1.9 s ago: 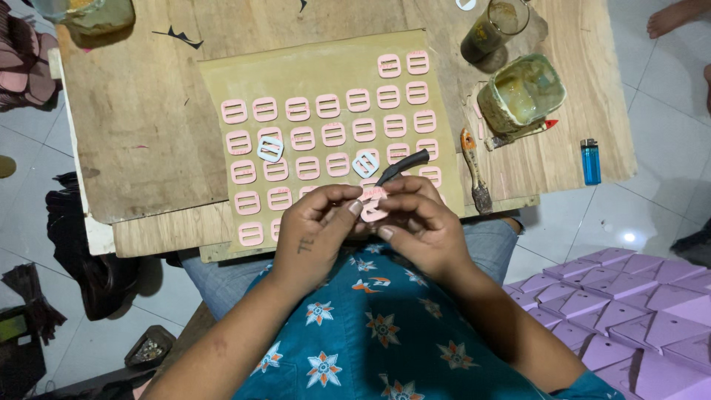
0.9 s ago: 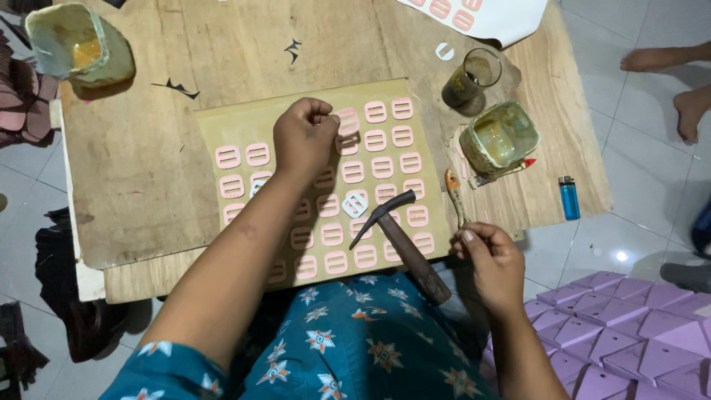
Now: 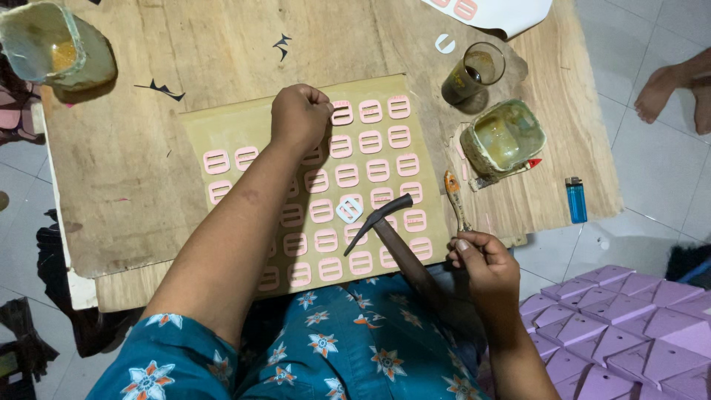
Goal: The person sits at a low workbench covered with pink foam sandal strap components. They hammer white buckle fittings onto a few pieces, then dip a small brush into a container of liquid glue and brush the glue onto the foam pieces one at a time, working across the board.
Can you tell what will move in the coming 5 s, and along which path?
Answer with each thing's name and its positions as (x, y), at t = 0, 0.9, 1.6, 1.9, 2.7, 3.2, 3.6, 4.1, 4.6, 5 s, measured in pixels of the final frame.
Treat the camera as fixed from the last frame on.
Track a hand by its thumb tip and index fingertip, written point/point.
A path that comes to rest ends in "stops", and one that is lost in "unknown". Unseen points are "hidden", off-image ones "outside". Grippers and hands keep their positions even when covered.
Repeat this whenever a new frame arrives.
pink and white buckle piece: (341, 112) (340, 114) (338, 119) (338, 118) (338, 127) stops
pink and white buckle piece: (225, 234) (225, 234) (225, 234) (225, 234) (225, 234) (247, 213) (301, 242) (325, 214) (291, 144) (301, 135)
left hand: (333, 101)/(328, 105) (326, 103)/(322, 104) (320, 111)/(316, 114) (320, 108)/(316, 111) (181, 175)/(184, 166) (202, 274)/(186, 265) (227, 306)/(235, 292) (242, 277)/(245, 249) (246, 185)/(239, 164) (260, 164)/(249, 136)
right hand: (461, 243)/(458, 236) (432, 230)/(429, 221) (421, 230)/(417, 222) (373, 194)/(374, 170) (284, 188)/(294, 138) (253, 315)/(247, 296) (265, 297)/(261, 286) (297, 246)/(297, 244) (315, 233)/(316, 219) (315, 231)/(316, 218)

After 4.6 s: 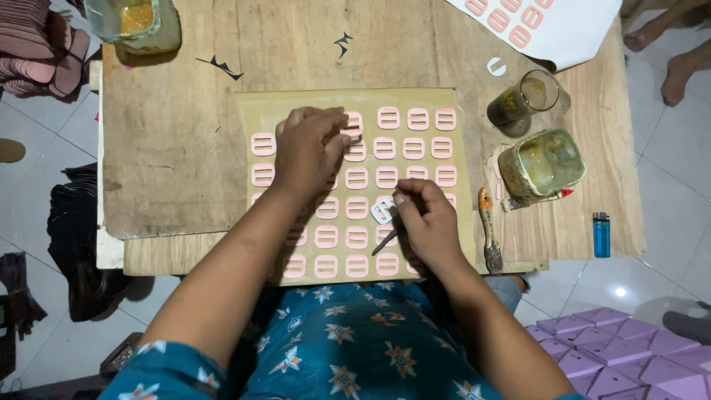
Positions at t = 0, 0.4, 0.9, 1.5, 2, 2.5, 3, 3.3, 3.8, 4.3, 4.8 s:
pink and white buckle piece: (383, 210) (383, 210) (383, 210) (383, 210) (383, 210) (383, 210) (383, 210) (383, 210) (383, 210) (383, 210) (390, 237)
hammer with wooden handle: (398, 236) (398, 236) (398, 236) (398, 236) (398, 236) (398, 236) (418, 267) (415, 271) (420, 283) (539, 293) (536, 279)
left hand: (347, 140)/(345, 118) (355, 124)/(353, 95) (354, 124)/(351, 96) (351, 125)/(348, 100) (343, 123)/(343, 89) (331, 151)/(336, 124) (267, 298)/(251, 268) (262, 326)/(241, 294) (323, 311)/(308, 267) (373, 308)/(373, 286) (394, 304)/(395, 285)
right hand: (400, 199)/(400, 186) (396, 198)/(398, 186) (392, 198)/(393, 186) (364, 158)/(367, 131) (333, 148)/(347, 109) (368, 182)/(384, 141) (403, 332)/(424, 299) (395, 344)/(412, 306) (414, 360)/(432, 333) (524, 348)/(560, 334) (518, 340)/(535, 323)

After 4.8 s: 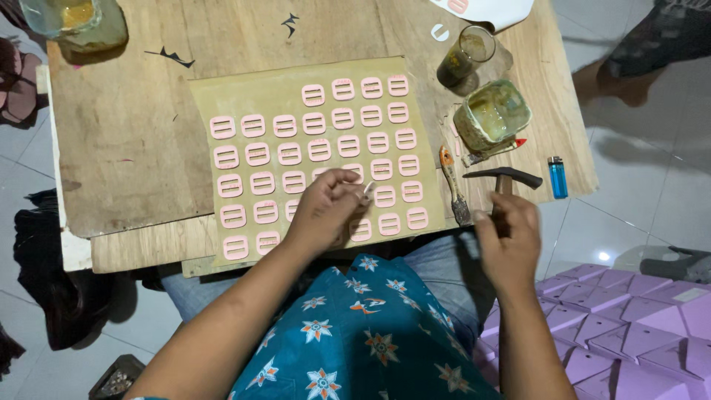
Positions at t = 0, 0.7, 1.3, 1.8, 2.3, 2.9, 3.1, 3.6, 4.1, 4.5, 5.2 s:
pink and white buckle piece: (366, 192) (379, 207) (280, 90) (279, 79) (275, 76) (257, 65) (249, 58) stops
hammer with wooden handle: (503, 198) (484, 193) stops
left hand: (359, 196)/(358, 181) (353, 208)/(356, 186) (267, 85)/(262, 78) (266, 71)/(255, 47) (264, 74)/(252, 51) (255, 65)/(254, 55) (251, 66)/(251, 54) (277, 107)/(256, 72) (306, 128)/(292, 87) (304, 110)/(290, 73) (307, 123)/(299, 88)
right hand: (479, 215)/(492, 196) (387, 193)/(388, 189) (374, 175)/(378, 167) (370, 167)/(375, 161) (370, 169)/(374, 163) (271, 109)/(268, 81) (250, 88)/(239, 52) (314, 171)/(328, 130) (334, 174)/(348, 146) (315, 55)/(340, 15) (423, 151)/(439, 136)

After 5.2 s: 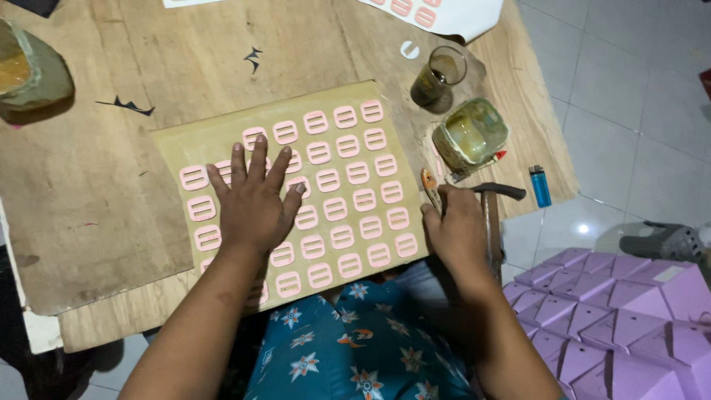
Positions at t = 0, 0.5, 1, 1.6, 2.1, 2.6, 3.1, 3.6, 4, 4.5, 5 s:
worn orange-handled brush: (437, 202) (523, 193) (542, 170) (509, 197) stops
small red-tipped glue brush: (478, 167) (478, 167) (478, 167) (480, 181) (470, 199) (531, 150) (489, 133) (523, 128) (439, 208) (423, 217) (429, 230)
left hand: (300, 189)/(287, 152) (299, 199)/(274, 157) (289, 184)/(262, 144) (282, 185)/(255, 147) (275, 184)/(250, 145) (275, 186)/(242, 149) (280, 182)/(247, 145) (280, 180)/(247, 145) (277, 185)/(244, 149) stops
right hand: (425, 204)/(440, 187) (518, 199)/(530, 184) (520, 167)/(527, 147) (477, 189)/(480, 171) (473, 210)/(487, 200) (529, 163)/(531, 155) (486, 141)/(492, 131) (529, 131)/(530, 121) (428, 213)/(436, 209) (409, 224)/(418, 218) (415, 238)/(420, 228)

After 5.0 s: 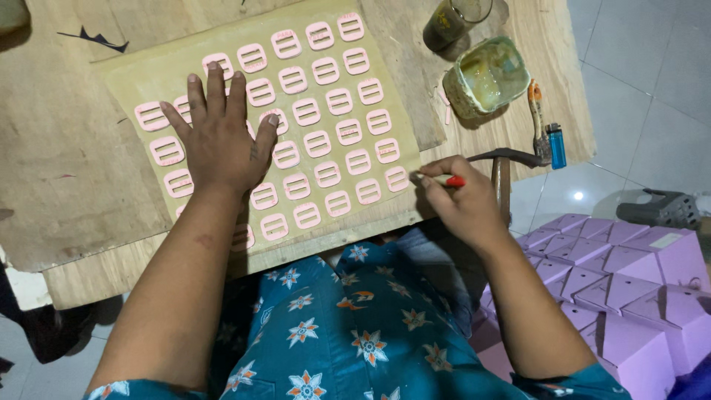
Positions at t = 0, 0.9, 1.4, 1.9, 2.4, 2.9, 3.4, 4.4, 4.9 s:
small red-tipped glue brush: (437, 180) (424, 189) (427, 201) (500, 80) (467, 164) (429, 181) (414, 200) (507, 96) (441, 196)
right hand: (426, 181)/(431, 171) (411, 193)/(414, 182) (421, 207)/(420, 195) (489, 76)/(502, 66) (467, 162)/(470, 159) (422, 179)/(431, 175) (410, 203)/(412, 193) (491, 91)/(501, 81) (430, 197)/(432, 187)

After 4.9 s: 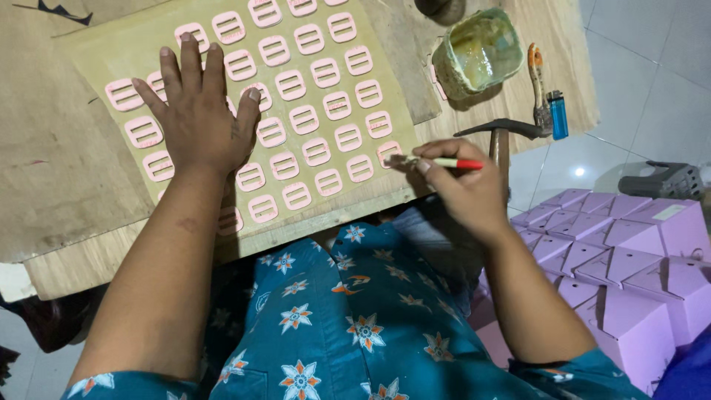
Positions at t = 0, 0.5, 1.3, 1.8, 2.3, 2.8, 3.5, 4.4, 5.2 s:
small red-tipped glue brush: (435, 162) (416, 186) (433, 181) (431, 178) (409, 186) (421, 170) (396, 185) (416, 145) (439, 172)
right hand: (424, 164)/(425, 153) (409, 191)/(408, 181) (418, 186)/(419, 180) (419, 175)/(425, 168) (406, 189)/(402, 181) (415, 173)/(412, 167) (389, 192)/(385, 183) (408, 151)/(406, 142) (430, 175)/(430, 167)

